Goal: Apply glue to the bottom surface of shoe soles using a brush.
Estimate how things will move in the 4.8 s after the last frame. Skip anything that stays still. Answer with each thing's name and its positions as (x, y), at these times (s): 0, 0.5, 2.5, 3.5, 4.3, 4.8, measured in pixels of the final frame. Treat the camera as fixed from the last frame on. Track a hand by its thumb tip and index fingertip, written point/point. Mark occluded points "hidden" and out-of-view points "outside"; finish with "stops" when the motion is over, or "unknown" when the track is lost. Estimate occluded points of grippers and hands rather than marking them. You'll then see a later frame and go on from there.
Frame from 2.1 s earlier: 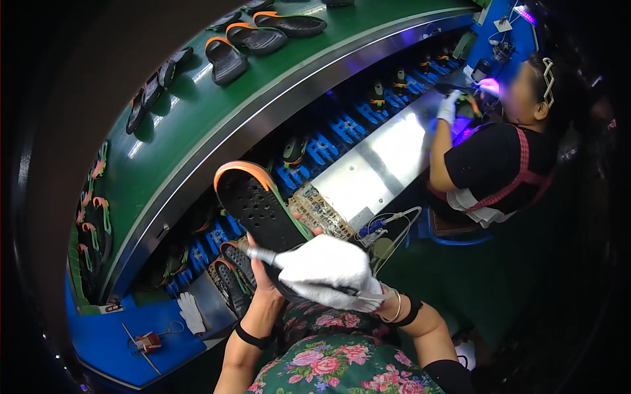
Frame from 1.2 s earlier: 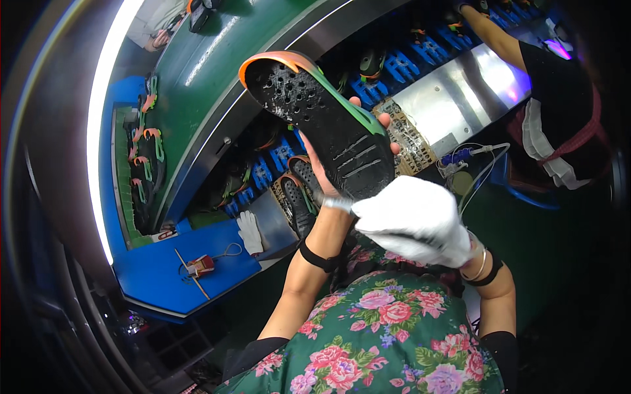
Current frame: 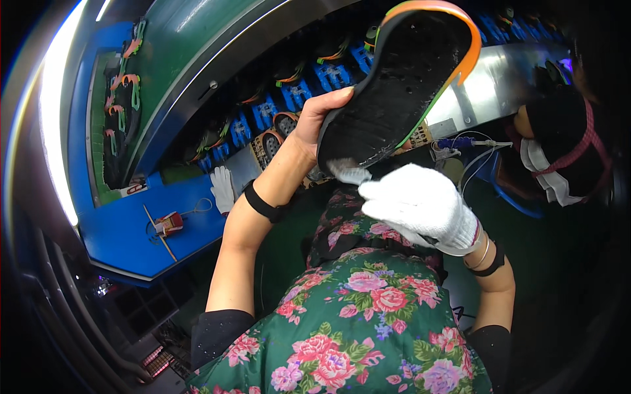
glue brush: (369, 183) (405, 130) (392, 146) (405, 152) (421, 136) (380, 141)
black sole with orange-green trim: (399, 89) (378, 108) (152, 64) stops
black sole with orange-green trim: outside outside outside outside (320, 168) (371, 176)
left hand: (347, 90)/(387, 92) (337, 103)/(388, 107) (167, 63)/(131, 69) outside (293, 103)/(293, 95) (323, 146)/(392, 157)
right hand: (384, 214)/(370, 205) (416, 152)/(412, 137) (397, 145)/(390, 134) (411, 154)/(408, 143) (439, 140)/(429, 123) (393, 156)/(386, 132)

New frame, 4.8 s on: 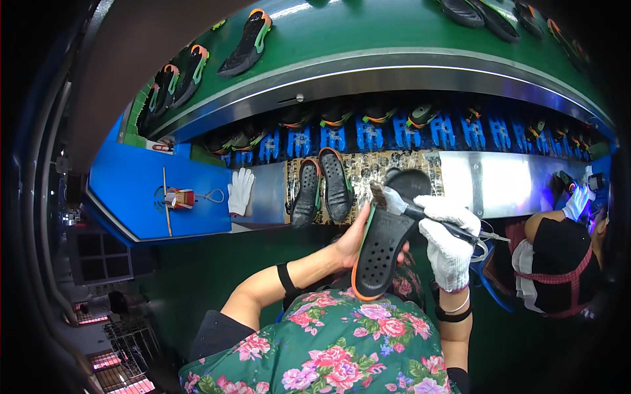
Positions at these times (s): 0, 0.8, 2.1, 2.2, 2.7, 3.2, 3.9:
glue brush: (416, 212) (413, 198) (400, 219) (409, 209) (394, 237) (402, 235) (414, 237)
black sole with orange-green trim: (386, 234) (398, 219) (383, 187) (382, 189) (387, 175) (394, 161) (404, 161)
left hand: (360, 196)/(410, 226) (351, 194)/(412, 199) (342, 175)/(405, 192) (341, 171)/(402, 188) (335, 159)/(411, 189) (327, 146)/(413, 161) (325, 138)/(419, 173)
right hand: (421, 225)/(423, 207) (416, 232)/(418, 215) (403, 247)/(403, 230) (404, 244)/(403, 226) (399, 260)/(397, 250) (403, 257)/(407, 247) (415, 257)/(418, 246)

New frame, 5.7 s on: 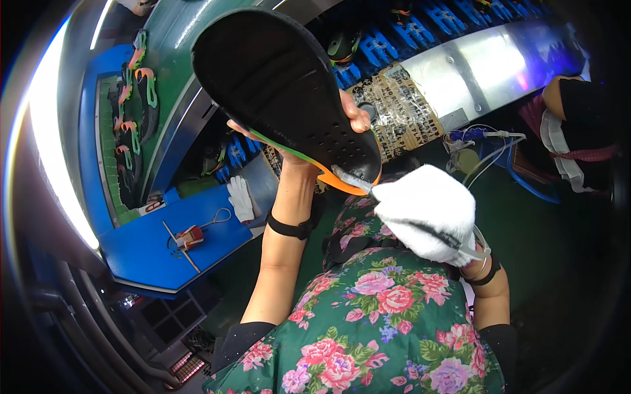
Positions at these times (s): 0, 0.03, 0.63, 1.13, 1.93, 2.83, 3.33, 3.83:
glue brush: (377, 192) (375, 194) (385, 196) (376, 188) (416, 128) (380, 133) (377, 129) (365, 147)
black sole with orange-green trim: (291, 103) (293, 101) (342, 94) (373, 104) (374, 130) (371, 136) (370, 132) (337, 108)
left hand: (281, 113)/(329, 105) (284, 116)/(341, 111) (250, 96)/(365, 72) (298, 72)/(391, 89) (356, 111)/(392, 118) (334, 138)/(388, 124) (341, 135)/(389, 121) (298, 112)/(384, 85)
right hand: (390, 215)/(382, 207) (389, 219)/(379, 211) (392, 203)/(390, 196) (393, 213)/(384, 198) (418, 137)/(411, 117) (400, 169)/(389, 157) (391, 178)/(370, 150) (385, 177)/(378, 168)

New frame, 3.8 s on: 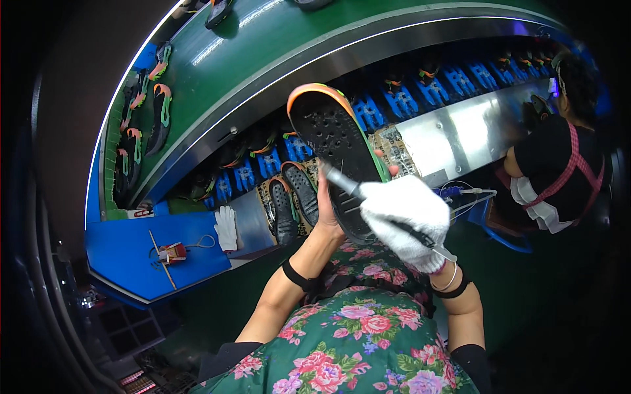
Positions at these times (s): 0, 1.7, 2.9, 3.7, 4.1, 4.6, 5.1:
glue brush: (361, 192) (362, 218) (363, 206) (414, 191) (389, 194) (385, 191) (391, 193)
black sole with orange-green trim: (339, 160) (361, 153) (347, 159) (203, 154) (175, 109) (175, 98) (175, 91)
left hand: (308, 157)/(379, 146) (316, 142)/(374, 142) (324, 158)/(366, 155) (180, 188)/(227, 147) (165, 148)/(200, 111) (180, 110)/(144, 114) (189, 59)/(186, 53)
right hand: (372, 216)/(369, 208) (376, 249)/(364, 237) (369, 229)/(357, 224) (417, 194)/(414, 184) (392, 195)/(388, 186) (388, 193)/(384, 185) (392, 195)/(390, 186)

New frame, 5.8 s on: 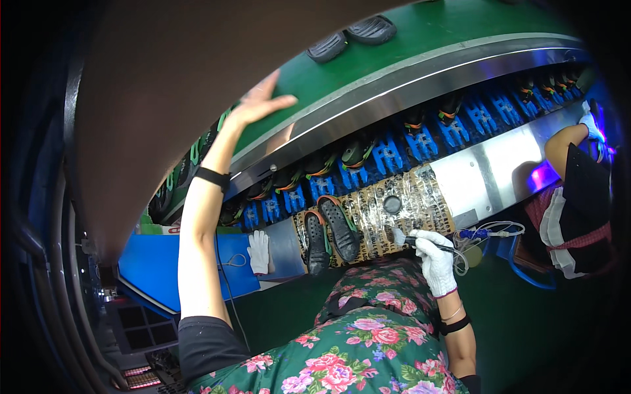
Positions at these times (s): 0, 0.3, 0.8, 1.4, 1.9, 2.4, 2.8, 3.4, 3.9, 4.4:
glue brush: (418, 242) (422, 244) (425, 245) (414, 251) (414, 243) (416, 208) (414, 209) (378, 247) (385, 243) (394, 252)
black sole with orange-green trim: (327, 46) (327, 46) (305, 55) (349, 253) (386, 266) (397, 235) (396, 242) (384, 229) (379, 218) (366, 213)
left hand: (290, 100)/(280, 67) (301, 74)/(279, 43) (297, 67)/(292, 59) (325, 195)/(326, 192) (350, 235)/(406, 253) (346, 214)/(402, 202) (347, 226)/(401, 211) (343, 220)/(384, 197) (336, 211)/(394, 202) (316, 202)/(396, 208)
right hand: (420, 243)/(419, 234) (425, 245)/(424, 237) (429, 246)/(428, 237) (424, 260)/(421, 244) (416, 252)/(414, 233) (425, 237)/(419, 223) (419, 240)/(414, 224) (398, 273)/(388, 258) (392, 270)/(377, 262) (401, 280)/(394, 267)

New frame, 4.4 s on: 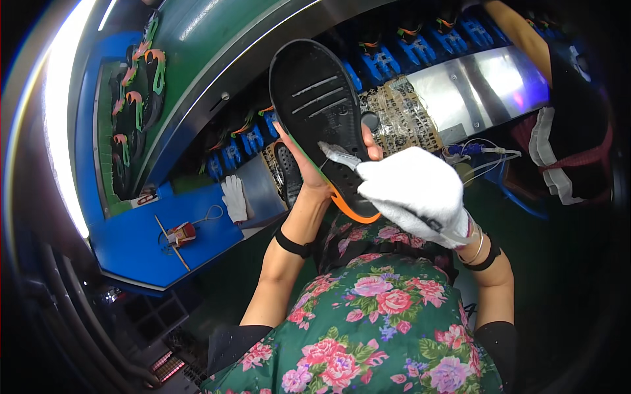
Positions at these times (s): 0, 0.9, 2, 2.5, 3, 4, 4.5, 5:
glue brush: (363, 168) (372, 179) (378, 185) (377, 183) (401, 189) (386, 216) (404, 197) (407, 152)
black sole with orange-green trim: (323, 128) (313, 111) (320, 96) (332, 94) (331, 98) (394, 126) (377, 142) (389, 132)
left hand: (268, 130)/(360, 121) (246, 121)/(352, 108) (245, 113)/(350, 91) (260, 104)/(361, 84) (275, 103)/(368, 95) (345, 89)/(403, 118) (339, 105)/(395, 125) (373, 139)/(398, 137)
right hand: (378, 201)/(366, 186) (389, 202)/(381, 188) (392, 215)/(378, 206) (391, 212)/(388, 204) (413, 208)/(412, 195) (401, 236)/(388, 232) (410, 205)/(406, 196) (420, 165)/(415, 153)

